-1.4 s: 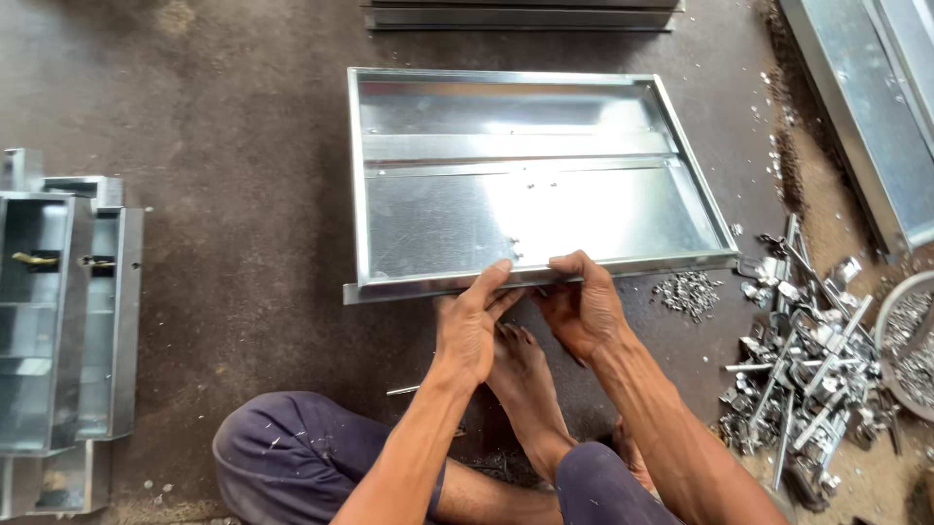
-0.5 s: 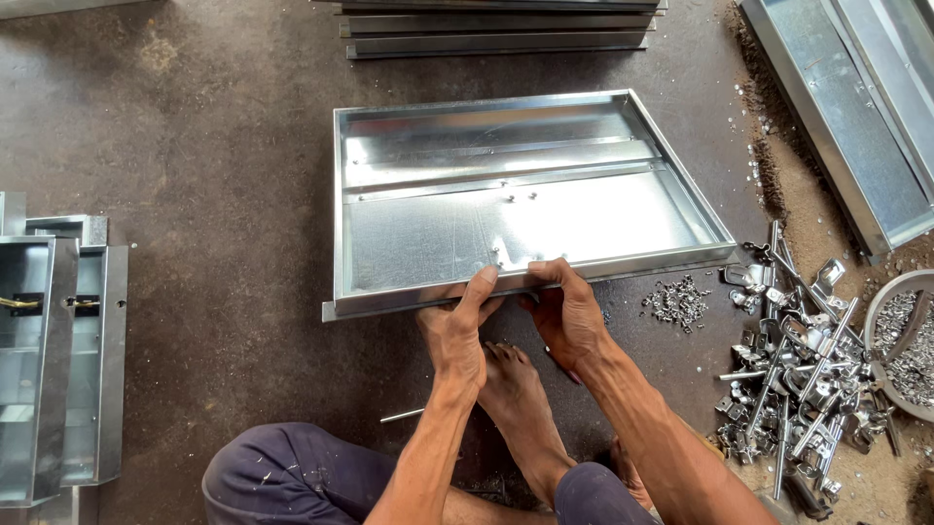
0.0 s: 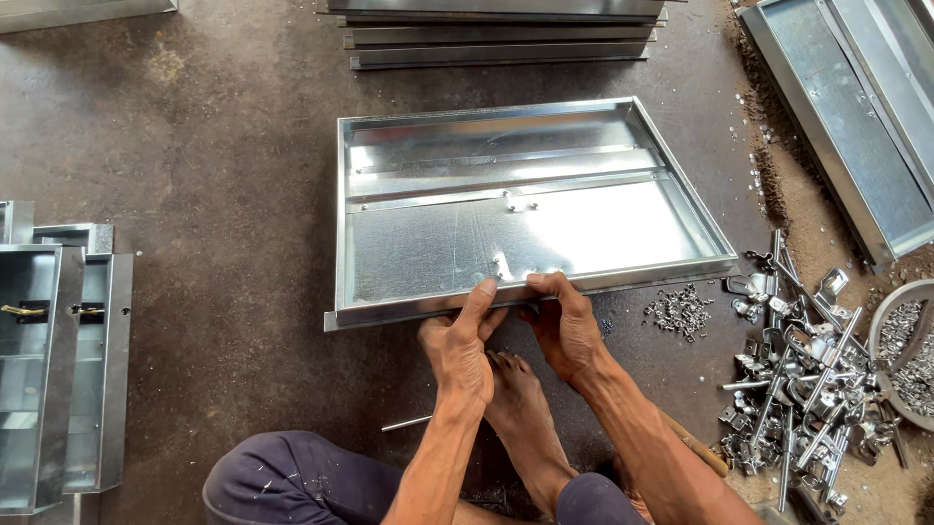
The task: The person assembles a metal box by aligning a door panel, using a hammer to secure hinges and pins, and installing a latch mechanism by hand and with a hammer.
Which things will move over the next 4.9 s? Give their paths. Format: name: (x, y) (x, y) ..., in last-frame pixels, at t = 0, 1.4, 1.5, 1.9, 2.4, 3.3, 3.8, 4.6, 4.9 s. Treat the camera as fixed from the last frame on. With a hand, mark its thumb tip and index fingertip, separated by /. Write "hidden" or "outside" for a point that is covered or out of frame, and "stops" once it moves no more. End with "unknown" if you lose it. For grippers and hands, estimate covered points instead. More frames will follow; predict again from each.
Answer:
galvanized metal door panel: (518, 207) (489, 94) (488, 91) (504, 114) (492, 192) (487, 209) (492, 207) stops
wooden-handled hammer: (689, 442) (689, 442) (689, 442) (689, 442) (689, 442) (689, 442) (632, 409) (522, 319) (535, 342)
left hand: (491, 291)/(478, 283) (468, 114)/(419, 116) (469, 114)/(422, 115) (477, 146)/(424, 142) (462, 255)/(459, 250) (488, 326)/(488, 320) (472, 323)/(477, 316) stops
right hand: (539, 280)/(536, 285) (553, 35)/(520, 82) (552, 35)/(533, 78) (521, 102)/(520, 118) (531, 249)/(531, 254) (570, 311)/(579, 306) (674, 452)/(681, 438) (576, 364)/(591, 392) (591, 377)/(589, 375)

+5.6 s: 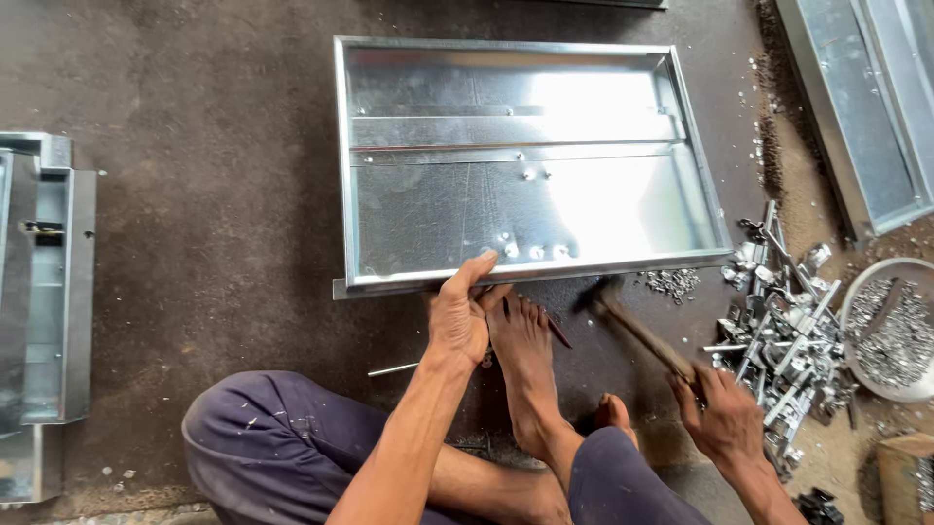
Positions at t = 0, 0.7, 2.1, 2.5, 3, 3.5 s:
galvanized metal door panel: (522, 160) (529, 148) (512, 121) (534, 108) (511, 136) (531, 137)
wooden-handled hammer: (652, 346) (684, 367) (638, 305) (640, 326) (634, 329) (648, 346)
left hand: (487, 260)/(485, 259) (472, 223)/(472, 232) (419, 225)/(381, 222) (431, 217)/(382, 195) (465, 227)/(445, 208) (388, 176)/(317, 178)
right hand: (674, 383)/(694, 371) (512, 276)/(522, 243) (645, 333)/(664, 312) (653, 361)/(669, 340) (636, 351)/(654, 331) (630, 231)/(621, 222)

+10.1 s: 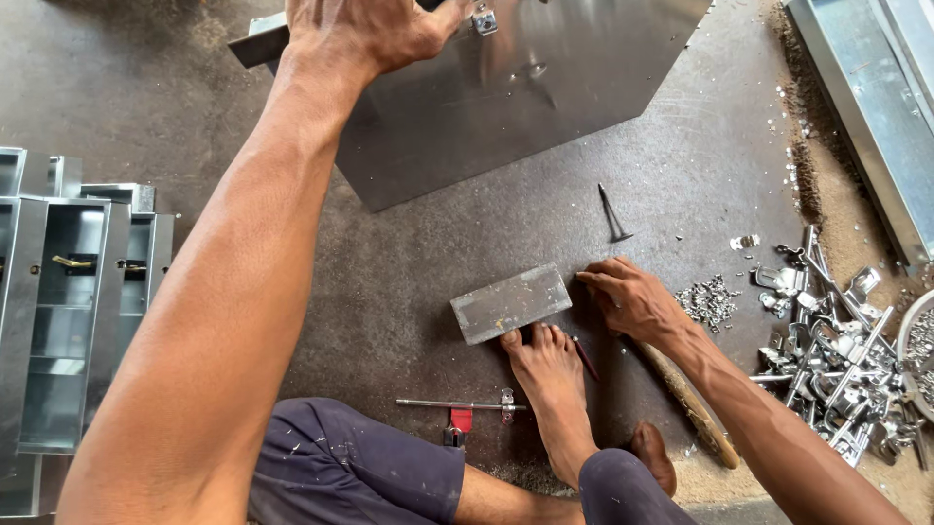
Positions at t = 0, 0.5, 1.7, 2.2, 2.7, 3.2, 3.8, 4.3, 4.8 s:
galvanized metal door panel: hidden (506, 74) (589, 150) (548, 212) (535, 197) (535, 192) (536, 173) (535, 168) (541, 163)
wooden-handled hammer: (679, 391) (679, 391) (679, 391) hidden hidden hidden (677, 377) (608, 325) (685, 281)
right hand: (596, 295)/(582, 273) (577, 195)/(563, 193) (600, 197)/(644, 164) (599, 265)/(603, 282) (571, 254)/(575, 262) (566, 257)/(573, 264) (683, 416)/(705, 409) (624, 371)/(617, 378) (682, 347)/(672, 372)

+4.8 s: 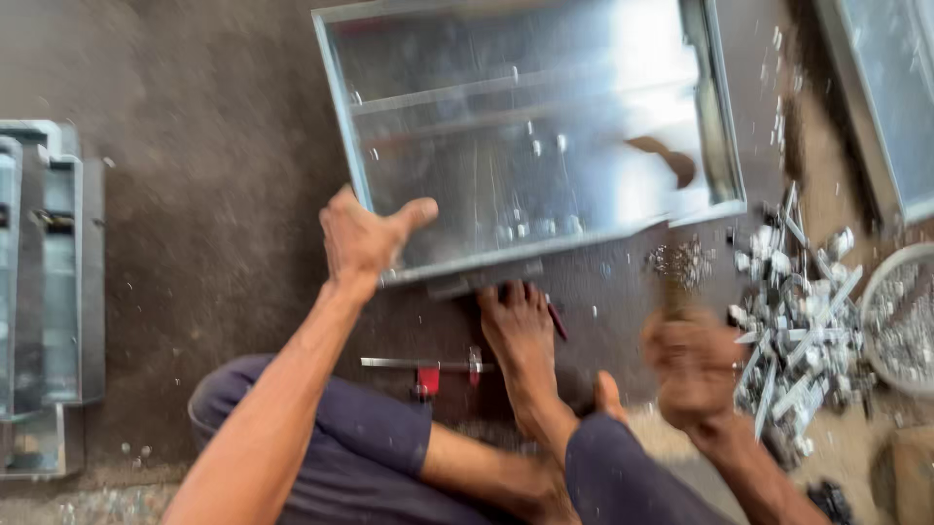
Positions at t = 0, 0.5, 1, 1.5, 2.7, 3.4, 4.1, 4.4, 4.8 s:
galvanized metal door panel: (533, 124) (537, 130) (539, 146) (559, 148) (552, 127) (577, 152) (508, 209) (502, 203) (510, 218)
wooden-handled hammer: (676, 262) (848, 389) (674, 343) (686, 143) (692, 273) (656, 350) (671, 376) stops
sliding latch bolt with red hasp: (428, 372) (428, 372) (428, 372) (428, 372) (428, 372) (428, 372) (428, 372) (440, 379) (371, 327)
left hand: (436, 217)/(385, 208) (442, 216)/(388, 209) (446, 218)/(403, 219) (441, 191)/(410, 202) (450, 198)/(404, 193) (484, 277)/(506, 241) (368, 306)/(395, 319) (477, 390)/(478, 368) (358, 303)/(360, 286)
right hand: (666, 333)/(652, 355) (690, 370)/(672, 365) (678, 388)/(665, 402) (618, 221)/(648, 208) (665, 333)/(649, 350) (667, 385)/(690, 367) (679, 264)/(661, 254) (723, 186)/(737, 207) (658, 264)/(639, 267)

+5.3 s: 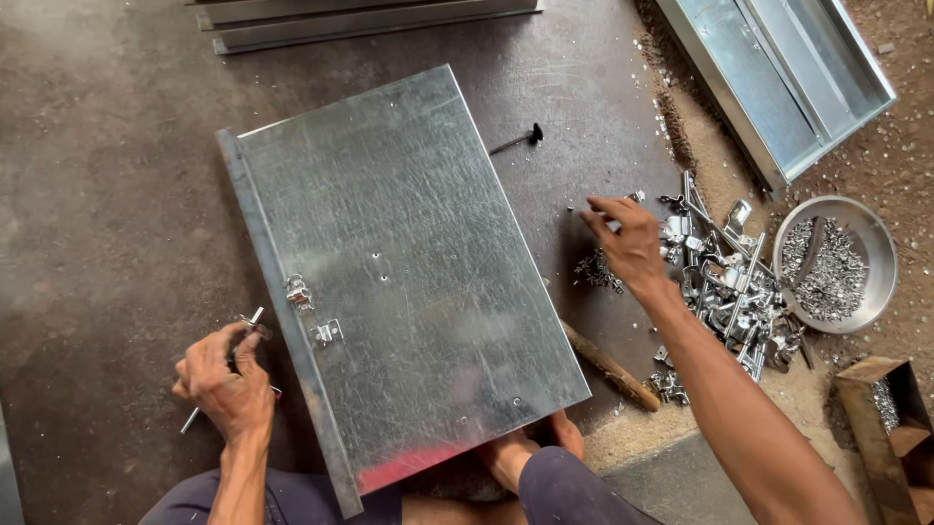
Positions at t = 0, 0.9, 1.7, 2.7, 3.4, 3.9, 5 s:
sliding latch bolt with red hasp: (226, 367) (382, 290) (376, 277) stops
left hand: (252, 335)/(240, 330) (432, 281)/(437, 272) (385, 272)/(380, 265) (384, 272)/(377, 264) (384, 272)/(379, 265) stops
right hand: (584, 215)/(587, 202) (587, 277)/(589, 268) (386, 254)/(394, 249) (399, 248)/(392, 244) (383, 257)/(383, 214) (367, 238)/(375, 233) (404, 271)/(420, 238)

